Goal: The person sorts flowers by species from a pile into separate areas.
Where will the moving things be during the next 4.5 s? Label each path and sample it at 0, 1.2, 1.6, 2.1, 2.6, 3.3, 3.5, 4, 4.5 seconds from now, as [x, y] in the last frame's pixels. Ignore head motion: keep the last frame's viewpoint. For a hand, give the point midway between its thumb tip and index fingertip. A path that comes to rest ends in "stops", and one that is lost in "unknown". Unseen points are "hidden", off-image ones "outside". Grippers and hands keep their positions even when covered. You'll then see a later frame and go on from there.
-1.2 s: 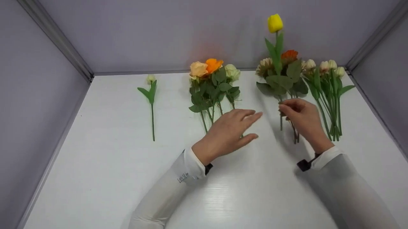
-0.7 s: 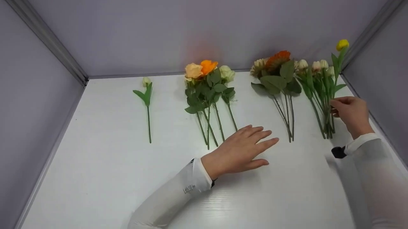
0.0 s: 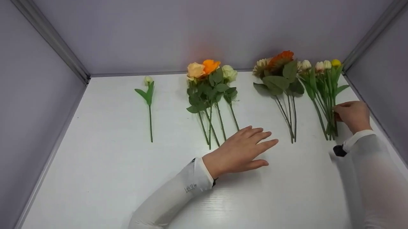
yellow tulip: [334, 95] [343, 88] [327, 93] stops
white tulip: [150, 106] [150, 106] [150, 106] [150, 106] [150, 106] [150, 109] [150, 102] [193, 78] [222, 86]
right hand: [332, 106] [337, 102] [328, 106] [303, 92] [223, 125] [207, 137] [209, 135] [221, 117] [224, 115]

